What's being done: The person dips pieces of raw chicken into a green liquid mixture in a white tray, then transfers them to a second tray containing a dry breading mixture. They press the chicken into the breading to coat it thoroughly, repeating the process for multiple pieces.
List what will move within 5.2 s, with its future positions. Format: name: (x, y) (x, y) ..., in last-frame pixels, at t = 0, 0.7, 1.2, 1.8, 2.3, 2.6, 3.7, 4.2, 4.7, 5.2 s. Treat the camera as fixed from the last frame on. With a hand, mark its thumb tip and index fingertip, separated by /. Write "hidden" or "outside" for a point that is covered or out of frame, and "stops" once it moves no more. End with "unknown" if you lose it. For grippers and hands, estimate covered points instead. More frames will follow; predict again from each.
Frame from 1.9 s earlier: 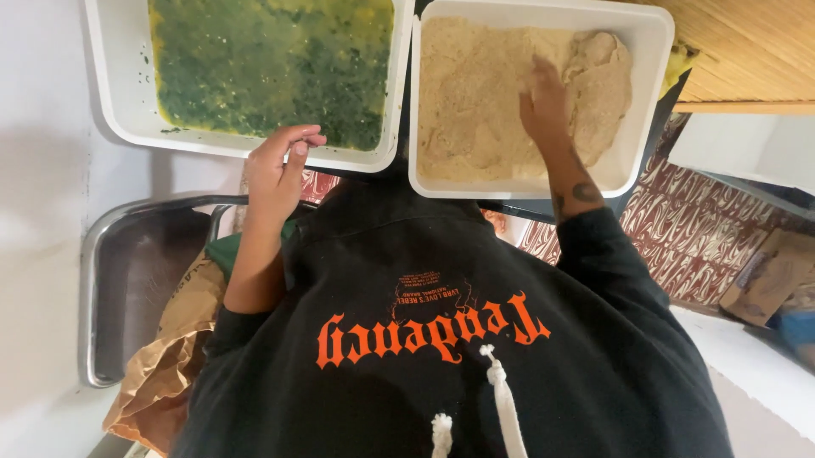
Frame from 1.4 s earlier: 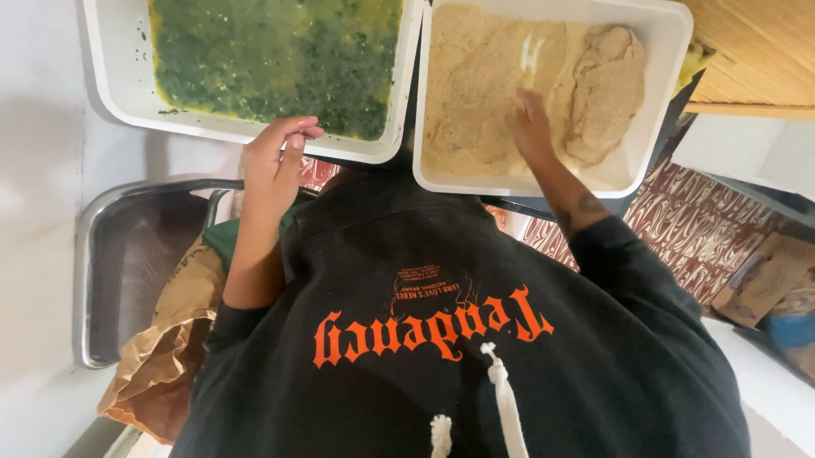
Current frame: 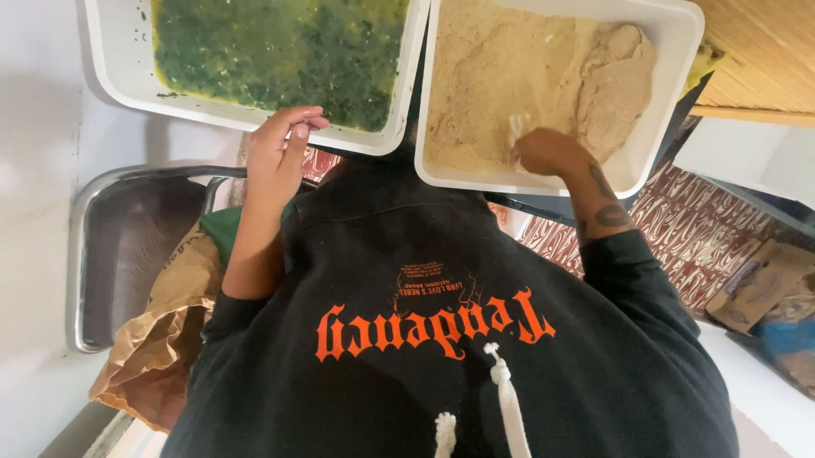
left hand: (302, 122)/(322, 111) (307, 131)/(323, 117) (290, 136)/(308, 120) (290, 133)/(309, 118) (298, 139)/(313, 122) (285, 148)/(301, 132) (289, 147)/(305, 130) (290, 153)/(304, 136) (287, 155)/(302, 138) (275, 155)/(290, 138)
right hand: (519, 153)/(520, 155) (491, 88)/(481, 83) (460, 73)/(443, 81) (489, 147)/(486, 148) (473, 76)/(519, 14) (458, 99)/(485, 34) (467, 93)/(495, 21) (462, 88)/(491, 25) (450, 82)/(470, 31) (437, 84)/(453, 46)

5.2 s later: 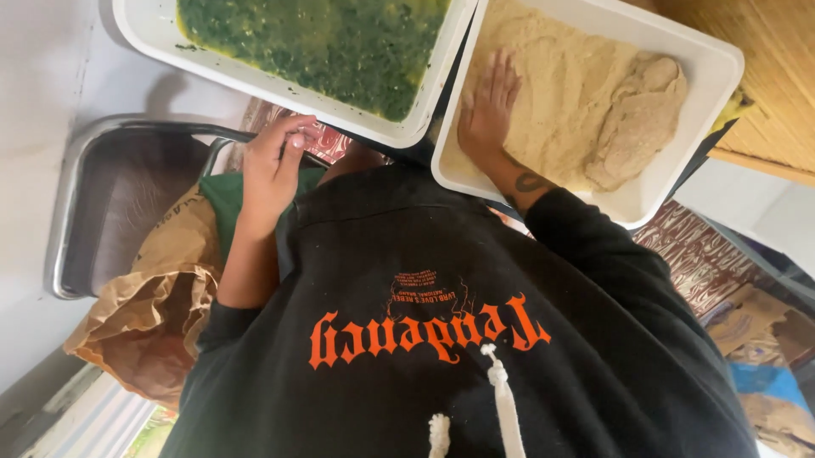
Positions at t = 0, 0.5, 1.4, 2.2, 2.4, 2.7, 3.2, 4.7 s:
breaded chicken cutlet: hidden hidden hidden (515, 81) (516, 80) (516, 82) (509, 111) (673, 195)
left hand: (299, 137)/(315, 120) (290, 129)/(308, 114) (285, 143)/(310, 123) (233, 7)/outside outside outside outside outside
right hand: (468, 88)/(490, 52) (468, 79)/(494, 45) (484, 85)/(532, 37) (528, 73)/(538, 73) (529, 70)/(549, 63) (537, 68)/(549, 79) (539, 113)/(559, 149) (684, 181)/(683, 167)

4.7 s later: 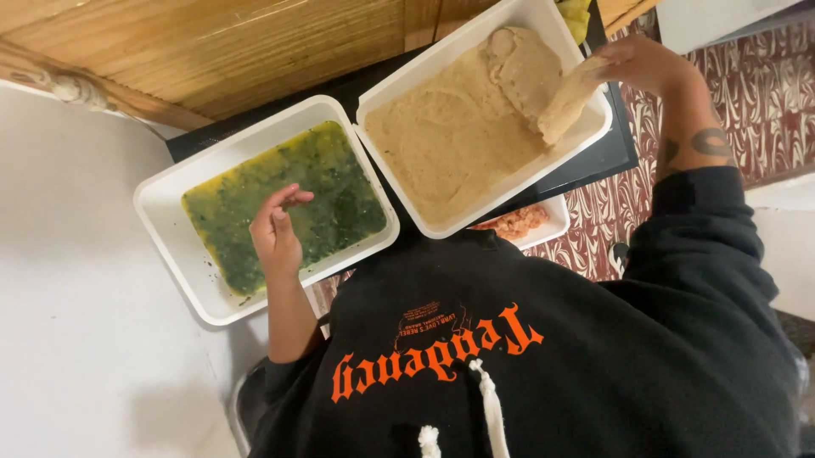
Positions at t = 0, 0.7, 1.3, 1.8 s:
breaded chicken cutlet: (569, 99) (549, 66) (544, 75) (544, 75)
left hand: (278, 210)/(297, 188) (347, 229)/(353, 211) (372, 218)/(372, 198) (362, 194)/(340, 161)
right hand: (592, 72)/(584, 64) (541, 23)/(532, 21) (546, 72)/(534, 66) (632, 129)/(651, 112)

